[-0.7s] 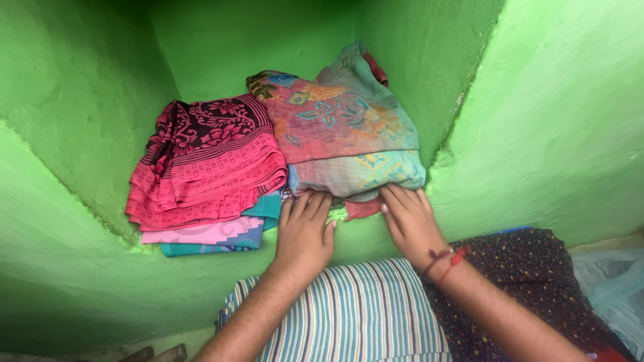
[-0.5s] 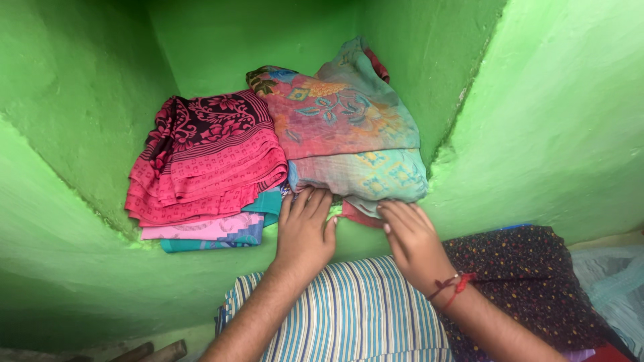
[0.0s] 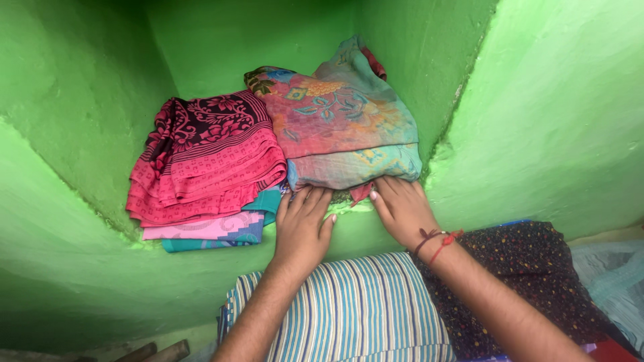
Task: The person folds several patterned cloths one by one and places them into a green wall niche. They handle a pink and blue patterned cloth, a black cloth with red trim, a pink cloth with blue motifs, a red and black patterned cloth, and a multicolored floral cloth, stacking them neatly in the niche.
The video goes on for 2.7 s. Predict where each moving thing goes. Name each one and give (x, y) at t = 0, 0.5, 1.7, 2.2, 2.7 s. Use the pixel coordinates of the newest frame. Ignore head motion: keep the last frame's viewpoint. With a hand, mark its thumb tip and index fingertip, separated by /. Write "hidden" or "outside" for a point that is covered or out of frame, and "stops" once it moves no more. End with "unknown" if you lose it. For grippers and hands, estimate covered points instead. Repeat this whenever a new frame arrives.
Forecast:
left hand: (332, 217)/(328, 188) (362, 229)/(361, 190) (347, 227)/(341, 188) (332, 225)/(318, 180) (338, 231)/(321, 179)

